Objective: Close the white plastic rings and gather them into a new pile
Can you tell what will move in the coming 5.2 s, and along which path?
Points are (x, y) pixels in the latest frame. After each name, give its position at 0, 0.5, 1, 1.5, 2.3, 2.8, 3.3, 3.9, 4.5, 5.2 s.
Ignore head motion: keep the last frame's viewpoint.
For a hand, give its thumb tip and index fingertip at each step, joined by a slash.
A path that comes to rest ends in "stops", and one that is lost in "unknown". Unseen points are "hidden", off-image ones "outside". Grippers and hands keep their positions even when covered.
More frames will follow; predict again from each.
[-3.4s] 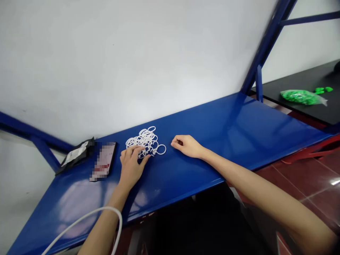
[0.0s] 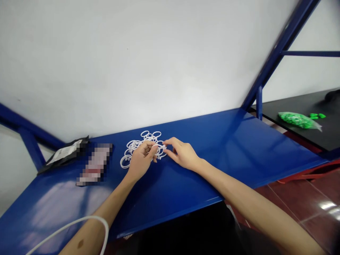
white plastic ring: (160, 147) (163, 149) (161, 148) (162, 149) (183, 138) (198, 135) stops
white plastic ring: hidden hidden hidden hidden (164, 152) (167, 149) (168, 152) (163, 154) (192, 131) (198, 134)
left hand: (158, 146)/(156, 146) (162, 151)/(162, 142) (162, 150)/(164, 150) (162, 149)/(162, 147) (161, 157)/(163, 149) (162, 152)/(163, 150) (165, 153)/(163, 150) (159, 153)/(163, 155) (158, 157)/(156, 154) (163, 152)/(164, 149)
right hand: (165, 151)/(163, 144) (166, 150)/(163, 147) (165, 151)/(166, 148) (166, 150)/(164, 149) (179, 138)/(180, 139) (171, 148)/(169, 141) (168, 148)/(168, 150) (164, 156)/(167, 159) (190, 133)/(193, 132) (168, 150)/(166, 152)

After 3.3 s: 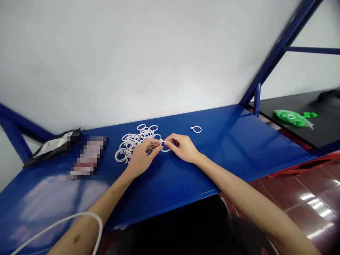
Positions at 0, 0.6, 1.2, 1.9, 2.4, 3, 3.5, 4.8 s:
white plastic ring: (165, 146) (160, 148) (190, 125) (196, 129) stops
white plastic ring: hidden hidden hidden (166, 144) (160, 144) (163, 143) hidden (190, 128)
left hand: (162, 146)/(160, 144) (156, 146)/(160, 149) (154, 151)/(153, 148) (160, 146)/(161, 143) (158, 144)/(158, 141) (159, 145)/(159, 141) (156, 145)/(155, 147) (162, 147)/(163, 142)
right hand: (165, 142)/(165, 144) (161, 150)/(164, 153) (188, 127)/(191, 127) (165, 144)/(163, 146) (162, 145)/(163, 147) (164, 144)/(168, 147) (180, 132)/(180, 128) (164, 142)/(167, 144)

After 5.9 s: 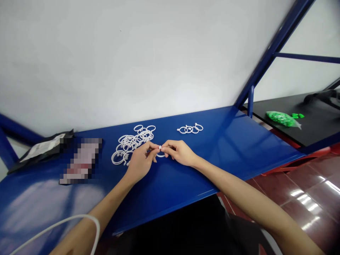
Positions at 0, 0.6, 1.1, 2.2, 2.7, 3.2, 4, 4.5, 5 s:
white plastic ring: (160, 152) (181, 129) stops
white plastic ring: hidden hidden (157, 143) (166, 142) (182, 131) hidden hidden hidden hidden
white plastic ring: hidden hidden hidden hidden (156, 144) (159, 146) (191, 126) hidden hidden
left hand: (159, 148)/(159, 150) (149, 141)/(149, 136) (154, 144)/(156, 145) (156, 147)/(157, 142) (153, 149)/(155, 151) (161, 149)/(158, 143) (160, 153)/(163, 149) (154, 147)/(154, 145) (152, 148)/(155, 150)
right hand: (161, 149)/(161, 153) (180, 131)/(180, 131) (164, 146)/(157, 140) (166, 143)/(168, 143) (178, 133)/(177, 129) (163, 146)/(162, 147) (191, 129)/(191, 129) (168, 146)/(167, 150) (166, 149)/(165, 152)

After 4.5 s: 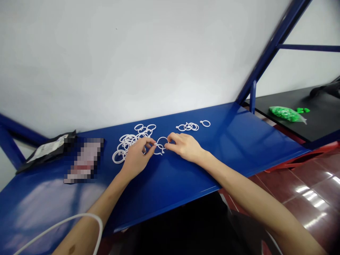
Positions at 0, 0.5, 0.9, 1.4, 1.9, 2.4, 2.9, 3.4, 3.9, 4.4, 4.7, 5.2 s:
white plastic ring: (162, 142) (161, 146) (181, 124) (190, 126) (190, 126) hidden hidden hidden hidden hidden hidden hidden
white plastic ring: (158, 149) (158, 149) (158, 150) (161, 146) (163, 154) (179, 130) hidden hidden hidden hidden hidden hidden
white plastic ring: hidden hidden hidden hidden hidden hidden hidden (162, 146) (160, 151) (182, 128) hidden hidden
left hand: (155, 146)/(155, 144) (153, 147)/(156, 148) (159, 150)/(159, 145) (158, 147)/(159, 147) (160, 151)/(161, 154) (147, 143)/(146, 137) (146, 141)/(147, 143) (162, 146)/(160, 144) (158, 149)/(160, 152) (147, 145)/(146, 142) (149, 142)/(149, 143) (161, 149)/(163, 150)
right hand: (169, 144)/(167, 148) (167, 147)/(166, 150) (181, 129)/(183, 130) (165, 147)/(160, 143) (165, 152)/(164, 155) (176, 132)/(178, 133) (178, 131)/(178, 125) (166, 144)/(164, 145) (163, 153)/(164, 155) (183, 130)/(184, 132) (192, 125)/(195, 124) (166, 148)/(165, 150)

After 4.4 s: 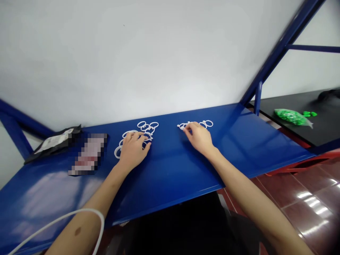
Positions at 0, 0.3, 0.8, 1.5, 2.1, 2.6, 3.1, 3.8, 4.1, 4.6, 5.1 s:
white plastic ring: hidden hidden hidden hidden (155, 139) (166, 148) (165, 150) (166, 151) (182, 127) hidden hidden
white plastic ring: hidden hidden hidden hidden hidden hidden (159, 144) (159, 144) (159, 144) (160, 143) (165, 146)
left hand: (149, 142)/(148, 139) (151, 139)/(151, 140) (163, 146)/(165, 148) (161, 145)/(162, 141) (157, 145)/(159, 146) (162, 145)/(164, 143) (162, 147)/(165, 148) (162, 149)/(168, 147) (162, 147)/(162, 140) (161, 147)/(161, 148) (162, 146)/(164, 145)
right hand: (185, 129)/(186, 130) (194, 125)/(197, 123) (167, 146)/(166, 148) (168, 143)/(169, 143) (182, 131)/(182, 128) (166, 145)/(168, 146) (166, 148)/(168, 152) (167, 149)/(167, 153) (180, 127)/(181, 127) (179, 133)/(178, 131) (166, 145)/(166, 144)

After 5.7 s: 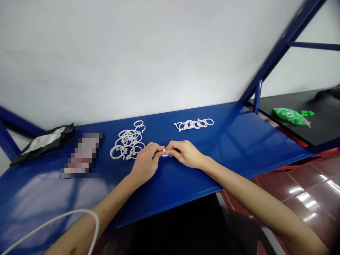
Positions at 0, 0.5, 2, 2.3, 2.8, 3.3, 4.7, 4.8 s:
white plastic ring: (165, 152) (190, 123) hidden hidden hidden hidden hidden hidden
white plastic ring: hidden hidden (163, 149) (189, 120) (194, 123) hidden hidden hidden
white plastic ring: hidden hidden hidden hidden hidden (154, 140) (166, 147) (165, 147)
left hand: (161, 149)/(162, 152) (129, 139)/(133, 135) (160, 148)/(162, 149) (143, 135)/(140, 126) (150, 132)/(146, 128) (153, 145)/(157, 140) (163, 145)/(163, 147) (163, 146)/(163, 149)
right hand: (165, 151)/(166, 154) (191, 123)/(191, 123) (164, 150)/(165, 152) (188, 122)/(189, 122) (191, 122)/(192, 119) (170, 143)/(171, 143) (169, 146)/(166, 149) (168, 148)/(166, 150)

